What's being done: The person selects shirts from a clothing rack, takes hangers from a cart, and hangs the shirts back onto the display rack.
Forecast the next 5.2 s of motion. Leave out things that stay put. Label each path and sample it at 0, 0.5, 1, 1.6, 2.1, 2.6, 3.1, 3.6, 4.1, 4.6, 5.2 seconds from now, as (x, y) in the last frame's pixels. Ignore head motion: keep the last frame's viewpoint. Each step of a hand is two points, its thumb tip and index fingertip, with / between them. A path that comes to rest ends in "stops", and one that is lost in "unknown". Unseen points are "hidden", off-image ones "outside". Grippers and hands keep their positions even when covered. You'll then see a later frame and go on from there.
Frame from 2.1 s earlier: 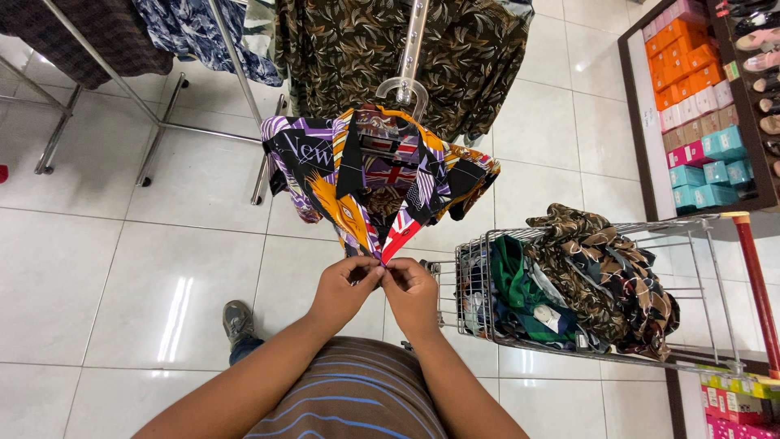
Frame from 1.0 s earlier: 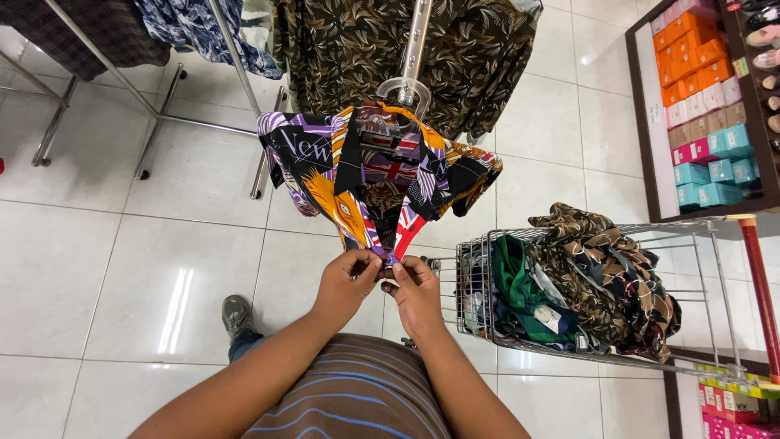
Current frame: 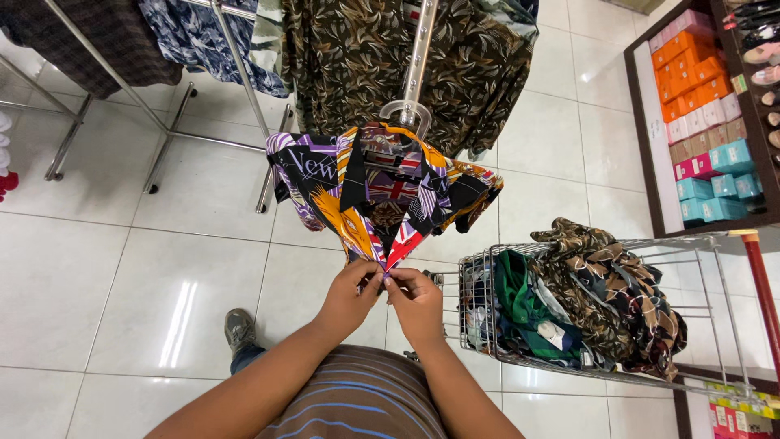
black, purple and orange patterned shirt on a clear hanger: (384, 195) (382, 203) (380, 199) (383, 203) (381, 200) (383, 201) (385, 201) (383, 205) (384, 218) (374, 215) (376, 215)
left hand: (381, 274)/(385, 274) (371, 270)/(376, 277) (360, 269)/(372, 280) (372, 275)/(375, 283) (366, 271)/(371, 280) (372, 270)/(371, 278) (384, 281)/(385, 285) (382, 297)/(377, 296) (354, 246)/(357, 262) (373, 273)/(345, 264) (369, 275)/(343, 279)
right hand: (388, 281)/(388, 276) (378, 282)/(376, 271) (378, 284)/(377, 279) (381, 285)/(380, 284) (376, 283)/(377, 281) (383, 281)/(383, 282) (382, 281)/(387, 287) (394, 260)/(390, 263) (394, 283)/(385, 283) (390, 272)/(382, 264) (387, 273)/(382, 269)

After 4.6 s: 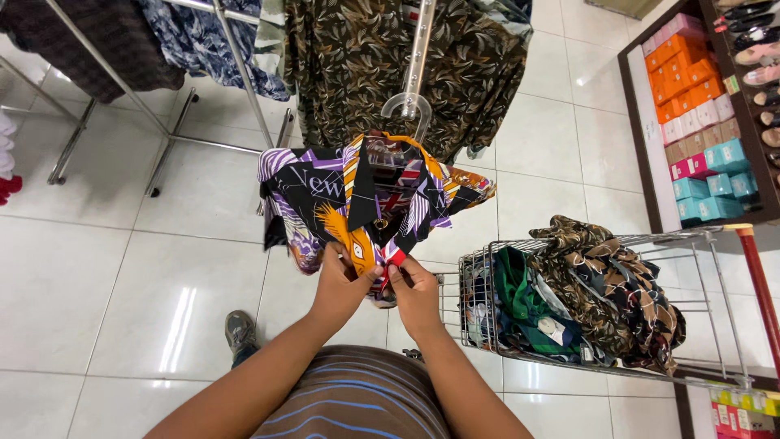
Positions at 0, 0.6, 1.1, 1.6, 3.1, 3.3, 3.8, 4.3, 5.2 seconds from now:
black, purple and orange patterned shirt on a clear hanger: (375, 210) (377, 208) (383, 205) (384, 199) (383, 199) (382, 198) (381, 201) (385, 201) (393, 204)
left hand: (375, 266)/(347, 258) (372, 266)/(347, 271) (384, 273)/(385, 273) (382, 265)/(382, 265) (384, 260)/(387, 265) (384, 259)/(389, 267) (385, 266)/(385, 268) (387, 265)/(384, 265) (361, 218)/(353, 199)
right hand: (392, 265)/(383, 257) (389, 265)/(384, 262) (392, 269)/(388, 258) (397, 266)/(383, 257) (390, 268)/(391, 264) (394, 270)/(393, 269) (398, 261)/(396, 263) (413, 245)/(413, 247) (413, 256)/(418, 260)

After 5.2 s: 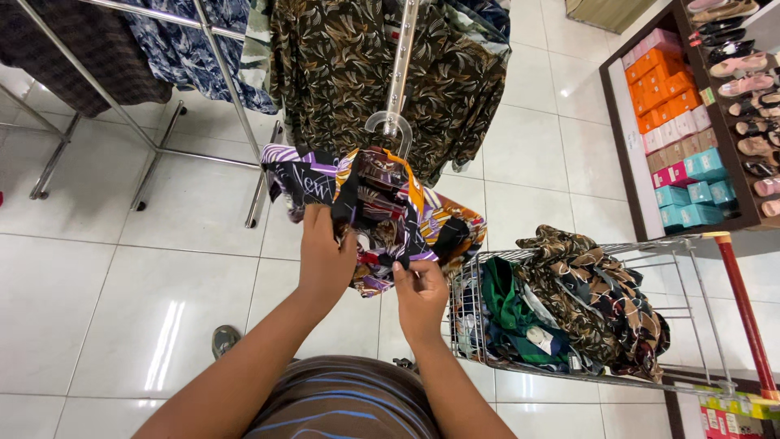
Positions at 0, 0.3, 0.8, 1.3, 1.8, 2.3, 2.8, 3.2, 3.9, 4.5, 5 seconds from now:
left hand: (346, 232)/(338, 213) (383, 250)/(376, 253) (384, 254)/(381, 255) (386, 249)/(387, 250) (388, 251)/(389, 250) (391, 246)/(391, 252) (395, 240)/(394, 247) (385, 236)/(391, 239) (392, 233)/(398, 243) (386, 237)/(389, 233) (385, 244)/(392, 239)
right hand: (398, 269)/(403, 272) (396, 255)/(394, 256) (402, 257)/(398, 254) (399, 261)/(399, 256) (398, 259)/(399, 252) (399, 251)/(396, 247) (393, 242)/(392, 244) (393, 243)/(392, 240) (402, 238)/(402, 229) (397, 242)/(398, 236) (399, 243)/(400, 239)

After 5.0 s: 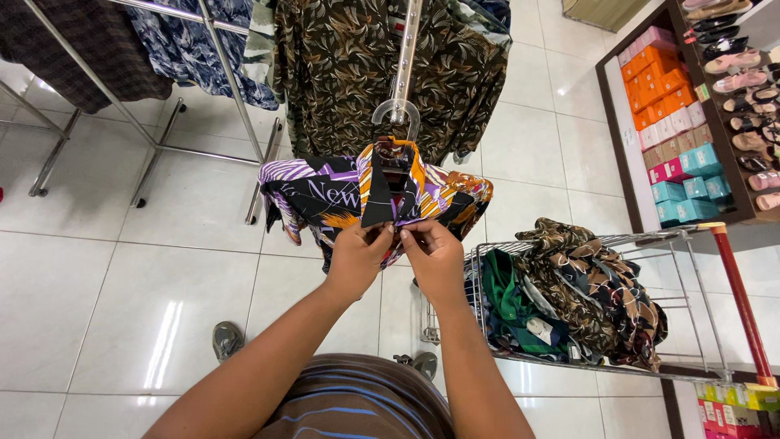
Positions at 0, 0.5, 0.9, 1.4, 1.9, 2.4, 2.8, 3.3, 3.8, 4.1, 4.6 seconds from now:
black, purple and orange patterned shirt on a clear hanger: (377, 202) (377, 202) (375, 202) (369, 197) (376, 191) (385, 212) (374, 214) (369, 214) (363, 201) (356, 191) (373, 195)
left hand: (389, 234)/(396, 230) (391, 228)/(396, 224) (381, 233)/(387, 231) (326, 191)/(328, 193) (312, 149)/(313, 144) (298, 168)/(309, 163) (266, 216)/(262, 223) (209, 232)/(216, 228) (225, 217)/(206, 192) (351, 144)/(351, 97) (287, 184)/(279, 172)
right hand: (404, 233)/(405, 229) (400, 236)/(400, 235) (398, 239)/(398, 238) (446, 210)/(464, 191) (442, 198)/(448, 206) (488, 195)/(480, 189) (459, 233)/(466, 230) (496, 263)/(496, 276) (485, 230)/(498, 195) (402, 164)/(413, 135) (453, 222)/(464, 218)

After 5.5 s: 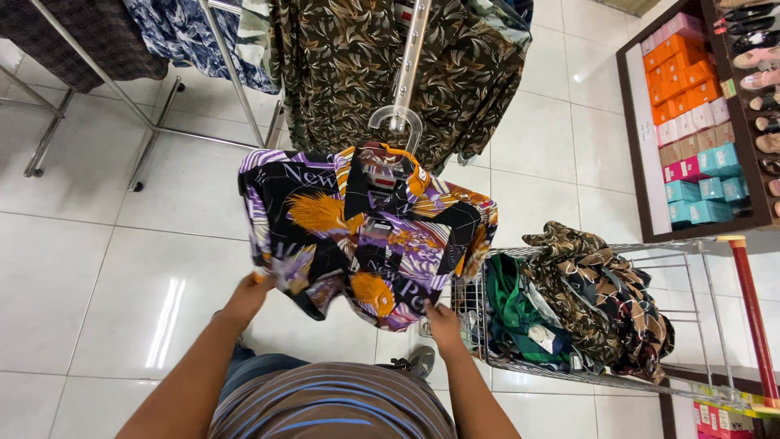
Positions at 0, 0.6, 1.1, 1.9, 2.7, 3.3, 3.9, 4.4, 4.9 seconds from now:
black, purple and orange patterned shirt on a clear hanger: (368, 232) (351, 230) (360, 234) (356, 217) (346, 244) (398, 236) (408, 282) (429, 300) (393, 278)
left hand: (279, 276)/(278, 275) (281, 273)/(270, 262) (261, 282)/(269, 289) (266, 263)/(272, 265) (239, 266)/(265, 294) (322, 322)/(327, 327) (352, 312)/(383, 312) (352, 309)/(369, 308) (315, 344)/(319, 346)
right hand: (426, 301)/(424, 315) (409, 285)/(413, 284) (432, 298)/(424, 308) (416, 260)/(411, 258) (427, 286)/(398, 313) (439, 327)/(431, 319) (530, 393)/(507, 372) outside/(527, 406) (540, 388)/(520, 384)

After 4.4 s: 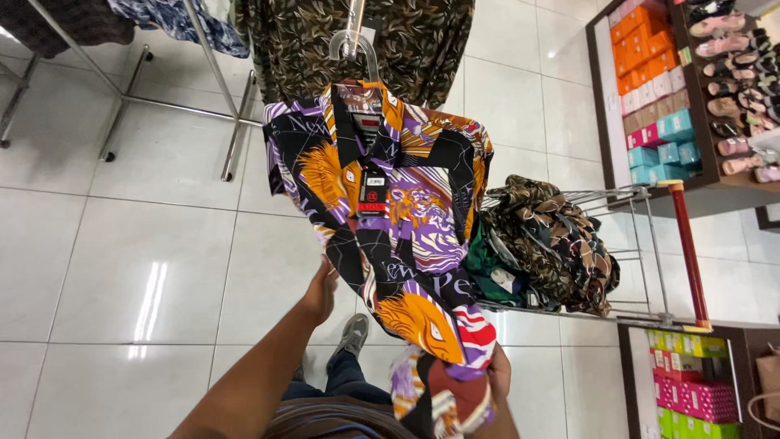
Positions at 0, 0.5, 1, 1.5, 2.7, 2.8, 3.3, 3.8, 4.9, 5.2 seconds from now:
black, purple and orange patterned shirt on a clear hanger: (388, 229) (356, 212) (312, 211) (327, 222) (321, 93) (321, 93) (340, 115) (337, 129) (328, 108) (329, 133)
left hand: (321, 249)/(339, 254) (287, 281)/(291, 286) (230, 275)/(239, 287) (213, 317)/(209, 337) (274, 206)/(279, 198) (291, 174)/(297, 167) (292, 98)/(292, 54) (238, 106)/(243, 109) (262, 101)/(259, 100) (176, 146)/(184, 141)
right hand: (502, 329)/(468, 305) (487, 302)/(471, 302) (427, 291)/(417, 296) (403, 330)/(401, 340) (413, 206)/(404, 196) (417, 174)/(410, 163) (397, 126)/(395, 119) (443, 139)/(442, 140) (400, 116)/(395, 111) (454, 156)/(452, 145)

